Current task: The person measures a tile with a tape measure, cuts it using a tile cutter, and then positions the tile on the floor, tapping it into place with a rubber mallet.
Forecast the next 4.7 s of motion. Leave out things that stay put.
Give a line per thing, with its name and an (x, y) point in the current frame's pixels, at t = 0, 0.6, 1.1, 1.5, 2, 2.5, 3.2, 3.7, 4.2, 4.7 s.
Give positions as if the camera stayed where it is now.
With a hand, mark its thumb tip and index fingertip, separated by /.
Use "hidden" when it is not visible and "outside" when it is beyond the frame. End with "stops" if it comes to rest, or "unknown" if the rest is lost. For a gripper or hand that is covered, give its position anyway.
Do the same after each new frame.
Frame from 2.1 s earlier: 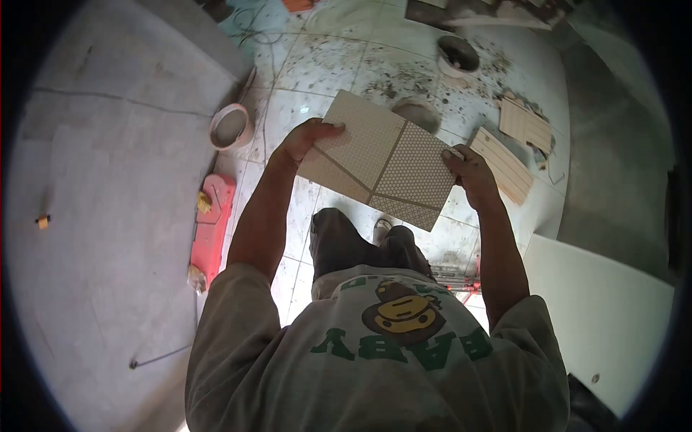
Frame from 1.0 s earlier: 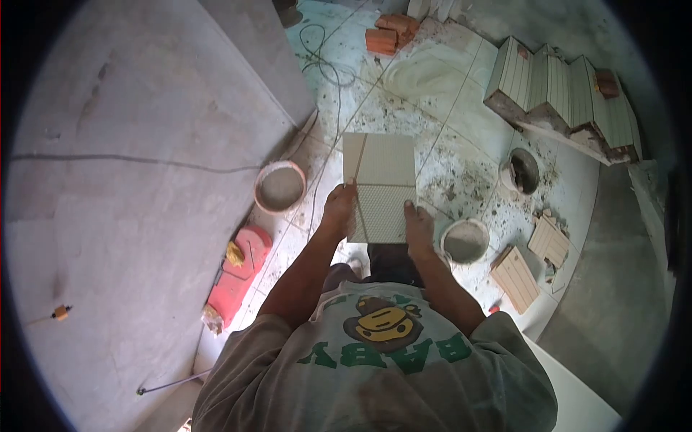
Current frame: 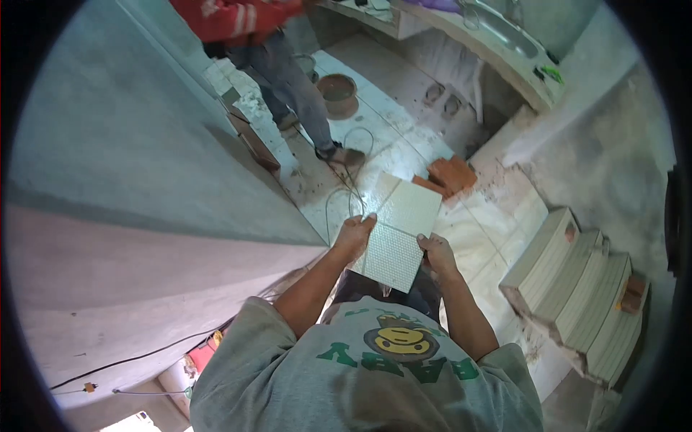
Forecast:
beige patterned tile: (397, 232) (338, 153) (300, 103) (255, 58) (255, 47) (233, 36) (222, 46) (231, 69) (233, 91) (230, 95)
left hand: (373, 217)/(376, 227) (287, 165)/(294, 168) (269, 135)/(277, 139) (236, 94)/(248, 97) (240, 59)/(248, 65) (225, 42)/(229, 43) (211, 49)/(215, 51) (228, 75)/(229, 77) (233, 95)/(234, 96) (232, 101)/(233, 102)
right hand: (418, 235)/(412, 236) (344, 141)/(345, 143) (307, 94)/(306, 97) (268, 49)/(266, 53) (265, 41)/(264, 43) (246, 27)/(252, 25) (234, 39)/(235, 39) (238, 61)/(239, 60) (237, 83)/(239, 83) (233, 88)/(235, 87)

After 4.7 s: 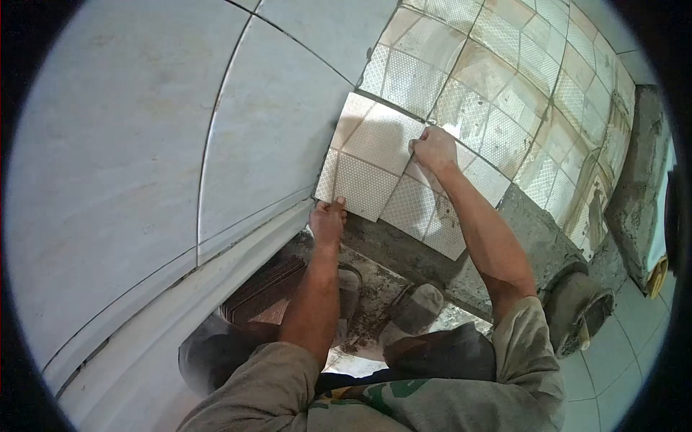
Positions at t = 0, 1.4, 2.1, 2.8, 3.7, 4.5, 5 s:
beige patterned tile: (369, 157) (366, 153) (368, 152) (368, 152) (368, 155) (390, 156) (369, 155)
left hand: (341, 197)/(339, 207) (339, 189)/(335, 203) (335, 186)/(336, 198) (335, 186)/(338, 197) (368, 176)/(357, 146) (364, 186)/(357, 148) (352, 202)/(355, 150)
right hand: (411, 143)/(423, 145) (412, 137)/(423, 142) (415, 140)/(419, 143) (373, 160)/(374, 128) (381, 155)/(389, 128) (443, 356)/(444, 357) (448, 351)/(443, 354)

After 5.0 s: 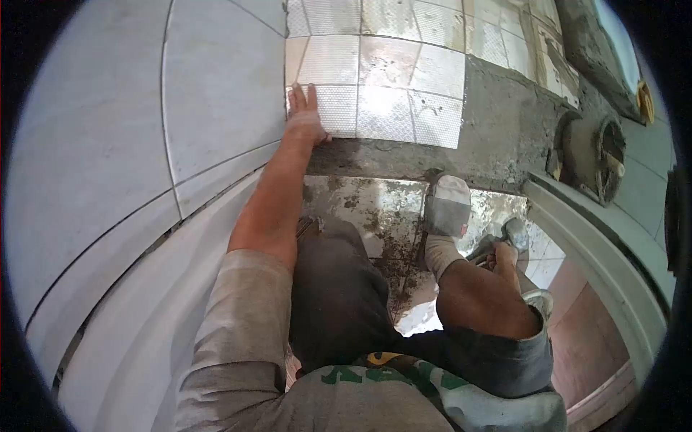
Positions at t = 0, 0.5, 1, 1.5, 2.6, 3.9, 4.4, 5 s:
rubber mallet with wooden handle: (506, 238) (620, 185) (395, 88) (351, 79) (307, 55) (328, 78) (348, 93) (319, 67)
right hand: (500, 244)/(496, 250) (599, 171)/(596, 162) (364, 85)/(360, 77) (333, 74)/(326, 66) (324, 75)/(340, 84) (348, 96)/(357, 100) (368, 107)/(374, 111) (340, 93)/(348, 93)

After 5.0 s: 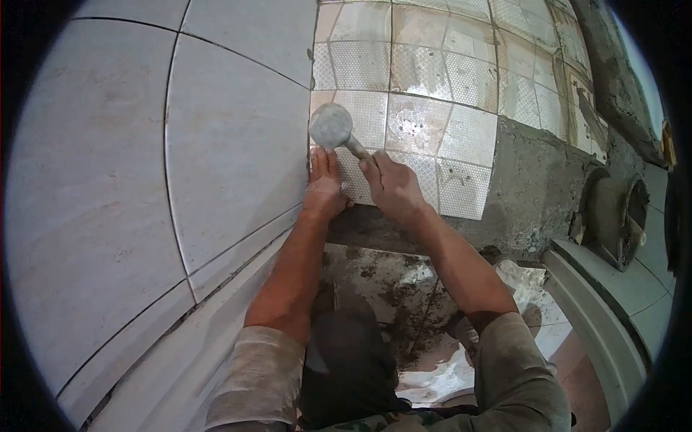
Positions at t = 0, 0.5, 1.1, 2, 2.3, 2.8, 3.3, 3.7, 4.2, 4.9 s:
rubber mallet with wooden handle: (343, 136) (326, 134) (372, 142) (405, 152) (387, 146) (377, 135) (369, 124) (373, 132) (376, 119) (386, 131)
left hand: (348, 202)/(328, 150) (348, 197)/(327, 146) (349, 201)/(328, 148) (372, 197)/(359, 140) (375, 196)/(354, 137) (374, 198)/(354, 142) (372, 194)/(352, 140) stops
right hand: (363, 168)/(372, 166) (349, 155)/(361, 160) (392, 168)/(404, 173) (426, 180)/(430, 189) (407, 177)/(415, 176) (396, 161)/(406, 165) (395, 156)/(402, 157) (397, 158)/(404, 157) (398, 146)/(404, 149) (400, 149)/(406, 157)

